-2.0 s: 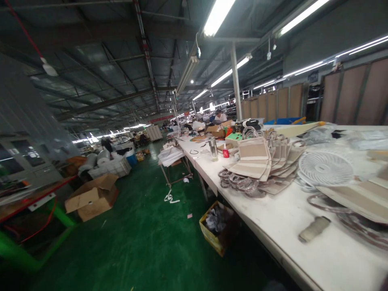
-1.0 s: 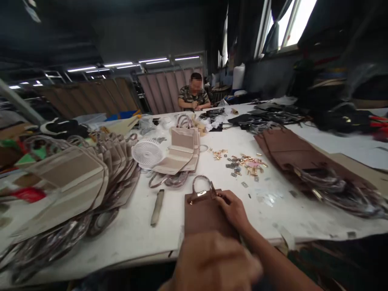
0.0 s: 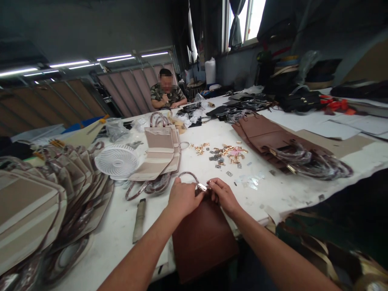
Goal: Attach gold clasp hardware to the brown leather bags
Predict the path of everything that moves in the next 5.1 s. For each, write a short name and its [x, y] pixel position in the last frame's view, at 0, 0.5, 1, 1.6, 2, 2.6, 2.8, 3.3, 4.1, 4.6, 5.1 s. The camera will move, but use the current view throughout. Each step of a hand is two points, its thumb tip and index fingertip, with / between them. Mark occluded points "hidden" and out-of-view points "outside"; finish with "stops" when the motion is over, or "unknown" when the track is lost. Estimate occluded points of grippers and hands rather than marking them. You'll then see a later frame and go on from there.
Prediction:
brown leather bag: [203, 233] [205, 235] [204, 234] [205, 234] [206, 234] [206, 235] [206, 235] [207, 237] [205, 231] [203, 219] [206, 213]
right hand: [211, 182]/[209, 188] [217, 189]/[216, 193] [212, 192]/[212, 193] [210, 199]/[208, 199] [210, 200]/[210, 201] [209, 201]/[207, 200] [208, 201]/[206, 202] [208, 197]/[204, 197] [209, 196]/[207, 198] [219, 189]/[215, 192] [231, 170]/[229, 171]

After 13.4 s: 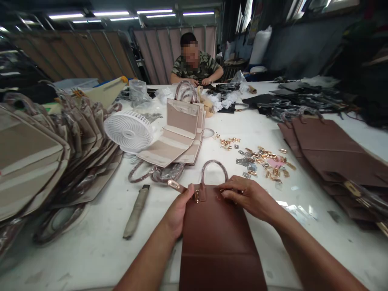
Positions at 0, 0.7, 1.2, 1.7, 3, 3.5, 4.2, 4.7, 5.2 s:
brown leather bag: [218, 238] [212, 245] [212, 247] [212, 246] [200, 212] [204, 210] [214, 252] [213, 252] [212, 254]
gold clasp: [197, 196] [195, 198] [196, 199] [197, 198] [194, 209] [198, 211] [201, 202] stops
left hand: [195, 186]/[212, 192] [194, 185]/[212, 193] [196, 185]/[212, 193] [196, 186]/[212, 194] [192, 192]/[198, 202] [196, 194]/[199, 205] [198, 186]/[213, 195] stops
right hand: [223, 191]/[217, 191] [219, 195]/[212, 192] [218, 201]/[210, 195] [220, 202]/[210, 197] unknown

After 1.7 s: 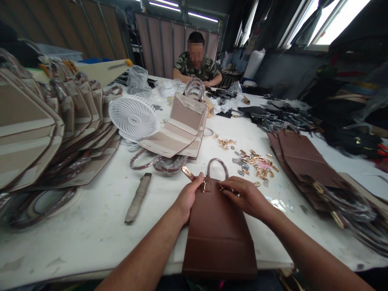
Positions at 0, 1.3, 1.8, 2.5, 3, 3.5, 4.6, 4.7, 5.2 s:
brown leather bag: [218, 226] [206, 198] [210, 197] [218, 232] [217, 232] [217, 234] [217, 233] [218, 234] [219, 240]
gold clasp: [204, 186] [199, 197] [204, 198] [206, 190] stops
left hand: [204, 175]/[218, 183] [198, 181]/[203, 190] [202, 182]/[204, 193] [205, 176]/[218, 184] [206, 176]/[217, 183] [208, 177]/[216, 184] stops

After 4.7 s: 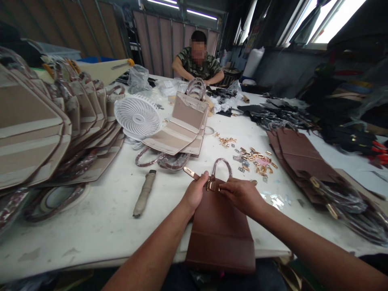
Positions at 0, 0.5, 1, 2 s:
brown leather bag: [221, 225] [221, 230] [257, 286] [173, 167]
gold clasp: [209, 185] [209, 185] [249, 229] hidden
left hand: [208, 173]/[216, 180] [209, 172]/[216, 179] [286, 270]/[252, 212] unknown
right hand: [224, 190]/[221, 193] [226, 192]/[220, 189] outside/[250, 232] [216, 104]/[213, 102]

